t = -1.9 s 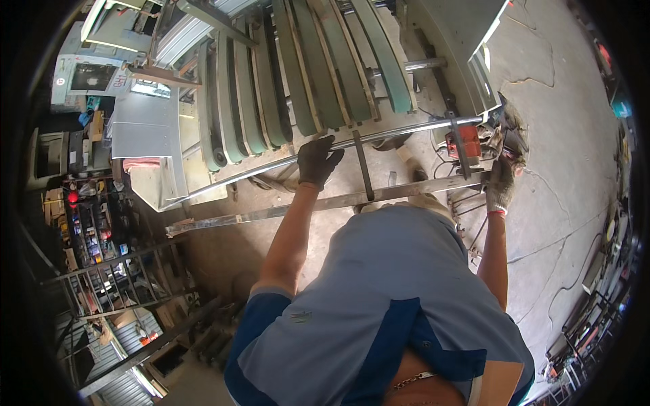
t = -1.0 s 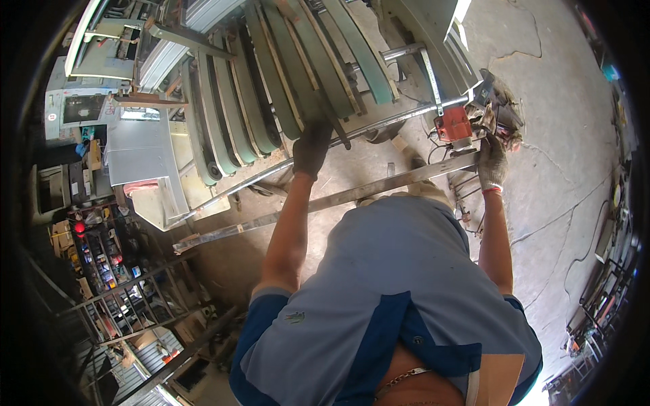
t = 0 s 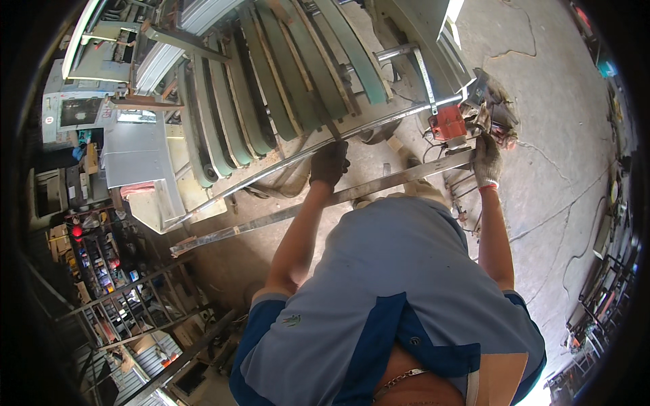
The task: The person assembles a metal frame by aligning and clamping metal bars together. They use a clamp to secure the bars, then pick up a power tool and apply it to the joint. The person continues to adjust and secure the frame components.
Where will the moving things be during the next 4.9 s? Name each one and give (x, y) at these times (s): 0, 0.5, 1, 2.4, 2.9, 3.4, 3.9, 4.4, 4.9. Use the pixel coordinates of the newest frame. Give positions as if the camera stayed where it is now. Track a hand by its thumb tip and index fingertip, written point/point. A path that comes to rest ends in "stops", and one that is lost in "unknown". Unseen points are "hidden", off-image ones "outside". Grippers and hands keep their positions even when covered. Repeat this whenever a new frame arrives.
flat metal stop lever: (327, 117) (327, 117) (327, 117) hidden (343, 158) (337, 150) hidden hidden hidden
small dark hand tool: hidden hidden hidden (493, 154) (429, 107) (438, 111) (432, 106) (428, 105) (435, 110)
left hand: (344, 144)/(345, 152) (339, 156)/(328, 136) (345, 142)/(333, 133) (342, 146)/(334, 137) (347, 141)/(336, 131) (350, 142)/(340, 128) (346, 142)/(342, 132) (347, 143)/(340, 136) (334, 149)/(328, 149)
right hand: (477, 140)/(481, 132) (472, 200)/(475, 199) (407, 260)/(408, 263) (502, 147)/(494, 148) (432, 108)/(428, 102) (440, 113)/(433, 104) (434, 112)/(429, 103) (423, 108)/(427, 99) (436, 128)/(434, 111)

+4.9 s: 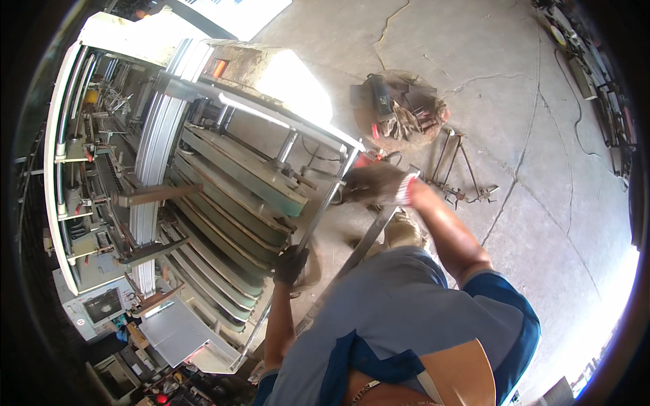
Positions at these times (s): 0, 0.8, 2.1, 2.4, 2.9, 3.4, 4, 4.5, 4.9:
dark L-shaped hex key: hidden hidden (320, 273) (325, 247) (328, 245) (325, 246) (328, 240) (325, 244) (308, 238)
left hand: (305, 252)/(302, 255) (309, 262)/(307, 263) (298, 242)/(302, 241) (305, 266)/(300, 265) (315, 257)/(324, 250) (322, 260)/(323, 250) (315, 253)/(320, 248) (328, 272)/(310, 259) (335, 235)/(316, 216)
right hand: (352, 200)/(345, 180) (423, 123)/(423, 121) (340, 270)/(336, 264) (339, 239)/(338, 237) (338, 233)/(338, 232) (333, 243)/(336, 234) (332, 220)/(332, 195) (343, 189)/(341, 211) (325, 191)/(321, 215)

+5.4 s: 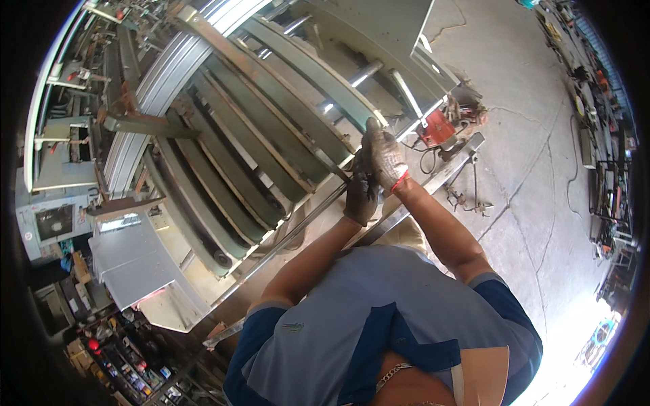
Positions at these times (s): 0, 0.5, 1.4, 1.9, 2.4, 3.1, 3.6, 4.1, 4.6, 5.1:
flat metal stop lever: (328, 164) (332, 168) (339, 174) stops
dark L-shaped hex key: hidden hidden (352, 202) (361, 205) (359, 204) (381, 187) (374, 188) stops
left hand: (379, 175)/(364, 152) (290, 182)/(280, 168) (343, 149)/(330, 133) (337, 144)/(332, 134) (335, 140)/(332, 130) (337, 138)/(330, 133) (331, 137)/(330, 130) (334, 138)/(330, 133) stops
right hand: (370, 121)/(363, 147) (312, 157)/(315, 162) (286, 239)/(298, 226) (317, 256)/(326, 245) (327, 246)/(329, 236) (412, 132)/(406, 150) (402, 138)/(387, 138) (407, 131)/(397, 143) (400, 135)/(393, 134) (409, 143)/(397, 149)

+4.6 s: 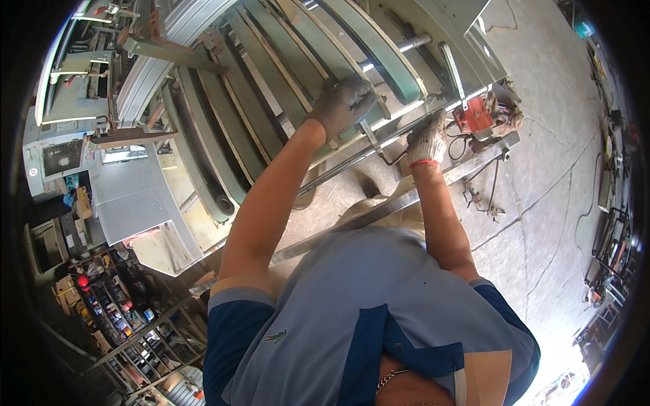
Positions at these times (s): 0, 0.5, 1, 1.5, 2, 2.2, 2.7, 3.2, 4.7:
flat metal stop lever: (368, 132) (366, 135) (358, 132) (355, 130) (353, 128) (356, 133) (356, 146) (384, 177) (362, 131)
flat metal stop lever: (454, 74) (454, 74) (454, 74) (454, 74) (454, 74) (454, 74) (464, 85) hidden (463, 98)
dark L-shaped hex key: (398, 158) (397, 161) (394, 161) (382, 164) (371, 168) (386, 161) (413, 148) (433, 137) (431, 131)
left hand: (372, 98)/(368, 93) (372, 99)/(370, 91) (350, 101)/(361, 89) (343, 105)/(357, 89) (357, 101)/(360, 92) (367, 109)/(368, 104) (393, 151)/(378, 153) (398, 159)/(387, 160) (371, 102)/(373, 109)
right hand: (436, 113)/(429, 110) (444, 123)/(430, 126) (443, 115)/(426, 118) (336, 121)/(332, 112) (313, 189)/(318, 184) (335, 191)/(333, 181) (453, 105)/(467, 107) (449, 88)/(457, 93) (451, 84)/(453, 88)

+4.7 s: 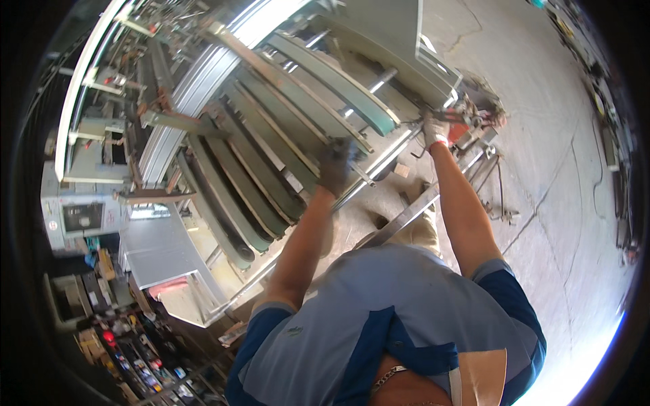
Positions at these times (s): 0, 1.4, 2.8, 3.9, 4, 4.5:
long square metal tube: (376, 240) (376, 240) (376, 240) (379, 235) (379, 237) (380, 259)
flat metal stop lever: (357, 171) (370, 182) (345, 205) (348, 162) stops
flat metal stop lever: (439, 115) (430, 98) hidden hidden hidden hidden
dark L-shaped hex key: (419, 154) (438, 157) hidden hidden hidden hidden
left hand: (352, 141)/(357, 147) (413, 214)/(407, 198) (397, 170)/(380, 153) (355, 267)/(340, 263) (353, 266)/(339, 265) (350, 259)/(338, 258)
right hand: (425, 106)/(429, 109) (417, 79)/(423, 78) (444, 97)/(444, 93) (484, 122)/(489, 120) (480, 123)/(485, 120) (474, 118)/(480, 117)

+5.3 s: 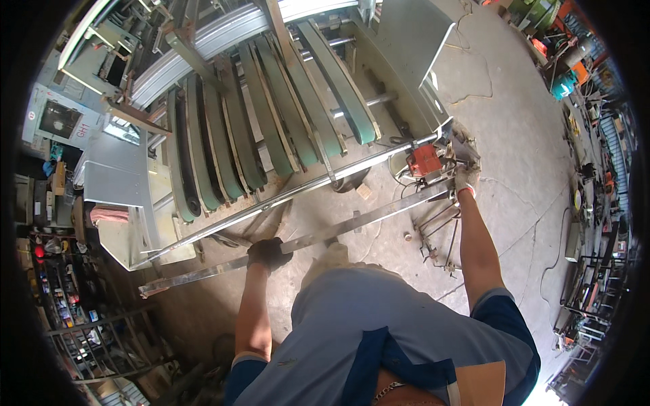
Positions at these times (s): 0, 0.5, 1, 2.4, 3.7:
long square metal tube: (325, 234) (348, 227) (389, 206) (376, 217) (298, 251)
left hand: (290, 253)/(280, 249) (313, 251)/(303, 241) (387, 141)/(383, 135) (402, 144)/(395, 144) (382, 92)/(378, 96)
right hand: (459, 163)/(464, 163) (459, 176)/(453, 181) (438, 186)/(434, 185) (445, 189)/(441, 194) (456, 193)/(451, 199)

